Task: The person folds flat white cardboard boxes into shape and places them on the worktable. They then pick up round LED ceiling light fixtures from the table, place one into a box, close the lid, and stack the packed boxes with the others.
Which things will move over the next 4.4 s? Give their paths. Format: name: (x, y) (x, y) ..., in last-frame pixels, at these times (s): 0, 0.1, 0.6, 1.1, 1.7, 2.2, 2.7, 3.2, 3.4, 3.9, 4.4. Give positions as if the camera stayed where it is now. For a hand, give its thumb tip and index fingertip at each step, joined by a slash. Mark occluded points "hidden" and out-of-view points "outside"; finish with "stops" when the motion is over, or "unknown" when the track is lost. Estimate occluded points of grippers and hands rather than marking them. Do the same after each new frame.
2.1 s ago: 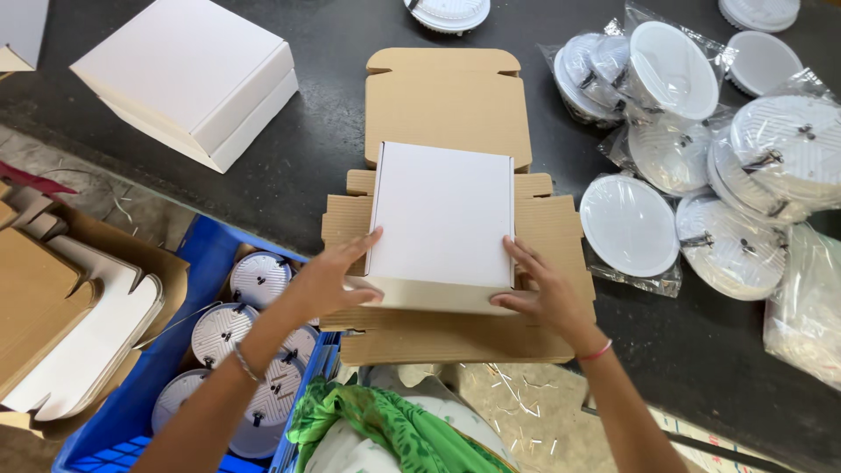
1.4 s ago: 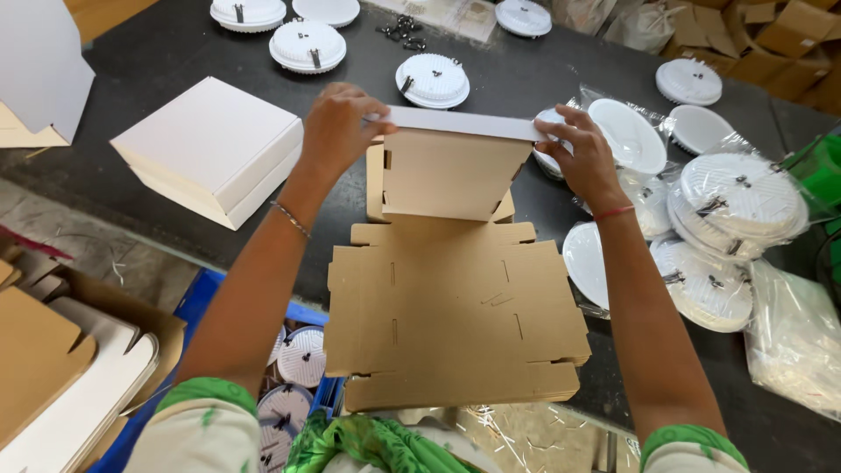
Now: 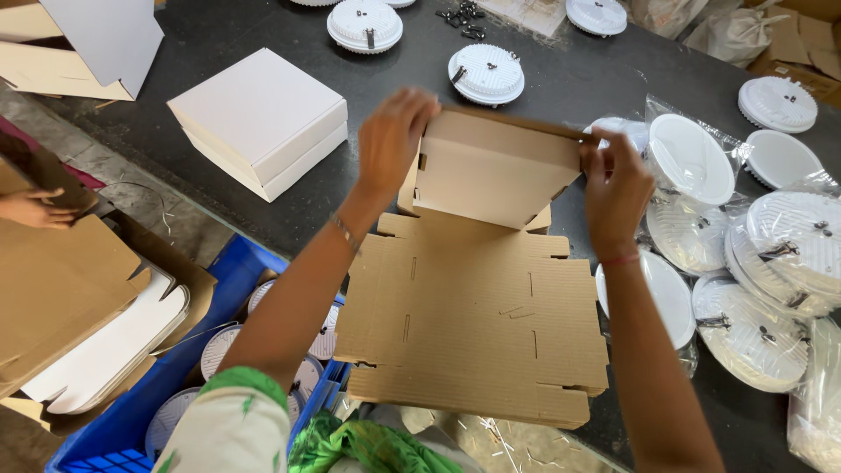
white cardboard box: (497, 168) (496, 167) (480, 245) (386, 165) (239, 82) (243, 105) (252, 104) stops
flat brown cardboard box blanks: (473, 289) (473, 289) (473, 289) (473, 289) (473, 289) (473, 289) (462, 272) (472, 269) (471, 277) (480, 264) (398, 224)
left hand: (434, 109)/(429, 104) (432, 137)/(427, 124) (407, 266)/(392, 248) (273, 267)/(248, 254) (287, 155)/(242, 113) (275, 158)/(199, 118) (325, 305)/(294, 285) (316, 365)/(300, 351) (340, 370)/(342, 357) (400, 357)/(392, 344) (310, 436)/(307, 408)
right hand: (587, 148)/(588, 138) (577, 165)/(580, 158) (589, 243)/(536, 253) (444, 206)/(435, 191) (334, 191)/(332, 195) (517, 270)/(503, 272) (448, 312)/(484, 274) (388, 333)/(393, 280) (432, 461)/(410, 422) (532, 331)/(531, 318) (471, 325)/(463, 317)

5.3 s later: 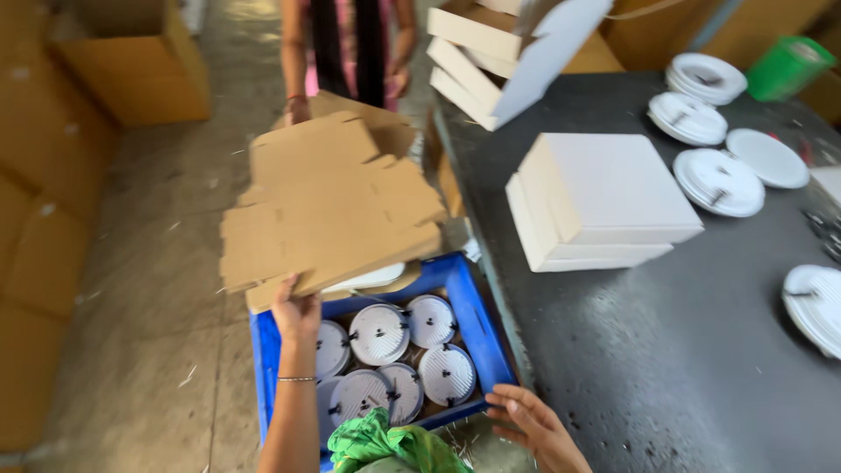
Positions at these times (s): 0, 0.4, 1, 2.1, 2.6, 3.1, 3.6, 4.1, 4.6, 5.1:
white cardboard box: (615, 188) (615, 188) (604, 177) (624, 175) (621, 179) (648, 128) (697, 70) (697, 70) (697, 70) hidden
stack of two closed white boxes: (578, 247) (578, 247) (540, 223) (562, 232) (563, 231) (569, 192) (580, 145) (580, 145) (580, 145) hidden
flat brown cardboard box blanks: (328, 210) (294, 118) hidden hidden hidden hidden hidden hidden hidden hidden
white cardboard box: (506, 26) (506, 26) (506, 26) (453, 125) (446, 113) (429, 122) (422, 130) (475, 169) (583, 209) (695, 406)
white cardboard box: (480, 63) (480, 63) (480, 63) hidden hidden (392, 203) (424, 217) (456, 233) (493, 250) (572, 220)
stack of open white boxes: (486, 92) (486, 92) (486, 92) (540, 148) (485, 188) (467, 180) (458, 181) (491, 248) (625, 289) (524, 254)
left hand: (291, 271)/(288, 268) (317, 209)/(322, 211) (475, 124)/(477, 81) (526, 178)/(532, 148) (515, 163)/(527, 132) (500, 184)/(505, 134) (496, 185)/(498, 140) (525, 251)/(548, 213) (638, 304)/(673, 271) outside
right hand: (513, 401)/(497, 390) (536, 372)/(539, 358) (540, 253)/(588, 216) (585, 264)/(635, 223) (576, 269)/(647, 255) (583, 217)/(630, 209) (554, 185)/(568, 165) (582, 236)/(581, 229) (535, 251)/(548, 233) outside

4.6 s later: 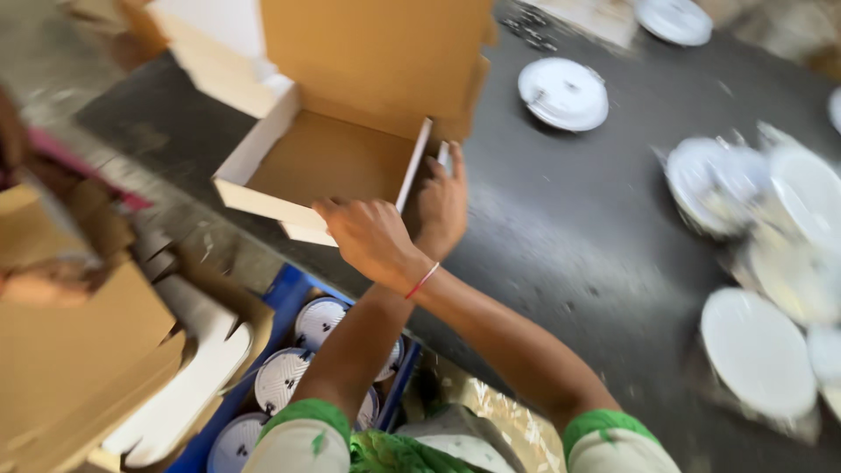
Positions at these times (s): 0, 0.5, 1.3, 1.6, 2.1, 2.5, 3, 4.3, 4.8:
white cardboard box: (335, 151) (508, 266) (597, 301) (600, 302) (596, 297) (602, 297) (566, 328) (648, 225) (649, 225)
white cardboard box: (309, 233) (335, 166) stops
stack of open white boxes: (431, 177) (325, 232) (387, 225) stops
round LED light in plastic bag: (756, 355) (756, 355) (804, 354) (686, 361) (578, 321) (578, 321) hidden hidden hidden
left hand: (445, 186)/(447, 142) (491, 364)/(512, 342) (558, 380)/(551, 371) (569, 377)/(563, 360) (551, 219)/(519, 170) (570, 220)/(564, 183) (501, 372)/(518, 317) (606, 137)/(598, 143) (603, 143)/(596, 145)
right hand: (318, 233)/(316, 207) (548, 379)/(540, 358) (825, 357)/(816, 363) (766, 376)/(760, 355) (715, 283)/(750, 266) (689, 270)/(724, 243) (642, 408)/(639, 363) (771, 204)/(760, 207) (761, 208)/(763, 204)

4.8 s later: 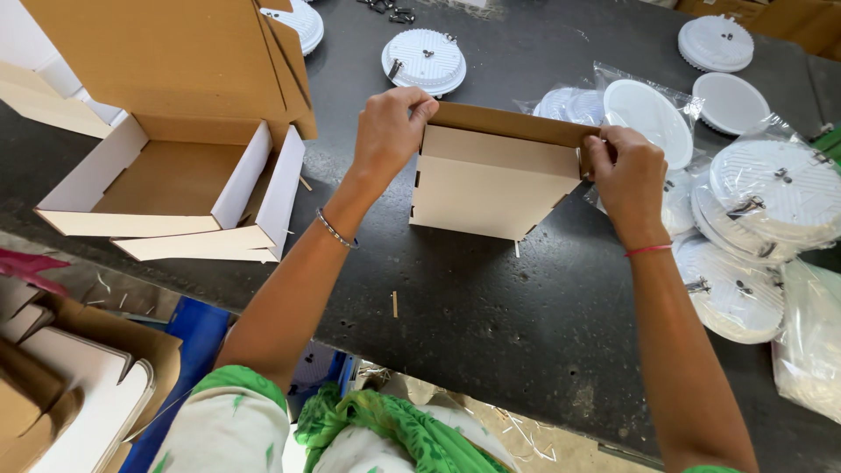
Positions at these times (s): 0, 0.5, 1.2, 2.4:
left hand: (434, 100)/(431, 103) (432, 115)/(431, 108) (431, 120)/(430, 111) (426, 133)/(428, 125)
right hand: (591, 136)/(595, 133) (584, 144)/(586, 129) (585, 170)/(594, 125) (578, 170)/(591, 136)

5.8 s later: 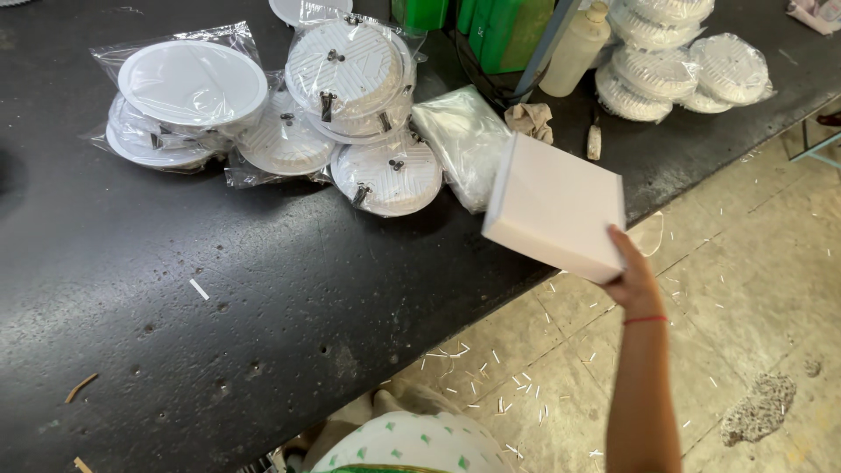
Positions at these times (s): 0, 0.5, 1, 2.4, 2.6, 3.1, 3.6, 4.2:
white cardboard box: (555, 208) (623, 255) (531, 172) stops
white cardboard box: hidden (102, 334) (200, 351) (189, 331) (178, 325) (167, 319) (160, 307) (177, 306)
round LED light in plastic bag: (386, 173) (386, 173) (386, 173) (392, 168) (393, 169) (220, 252) (169, 342) (166, 344)
right hand: (618, 231)/(606, 229) (694, 264)/(675, 265) (552, 261)/(585, 224) (394, 214)/(393, 175) (375, 205)/(371, 170) (307, 273)/(277, 220) (237, 334)/(212, 323) (185, 182)/(180, 148)

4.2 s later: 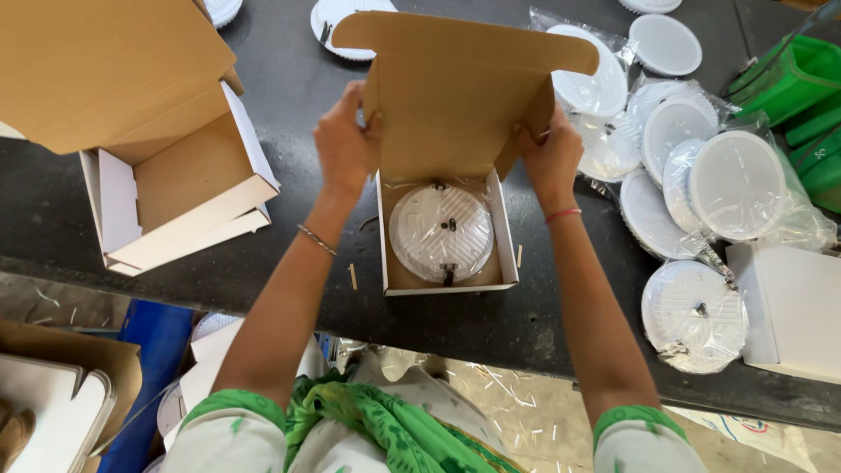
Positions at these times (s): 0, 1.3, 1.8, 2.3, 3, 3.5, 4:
white cardboard box: (447, 210) (453, 150) (455, 145) (455, 147) (448, 153) (457, 152) (453, 193)
left hand: (380, 111)/(368, 83) (391, 109)/(370, 93) (388, 72)/(375, 80) (390, 80)/(379, 84) (399, 152)/(378, 122) (403, 139)/(376, 123) (393, 216)/(388, 164)
right hand: (521, 131)/(539, 106) (541, 119)/(549, 100) (554, 108)/(551, 108) (547, 122)/(553, 99) (517, 172)/(532, 175) (386, 189)/(383, 195) (458, 274)/(418, 279)

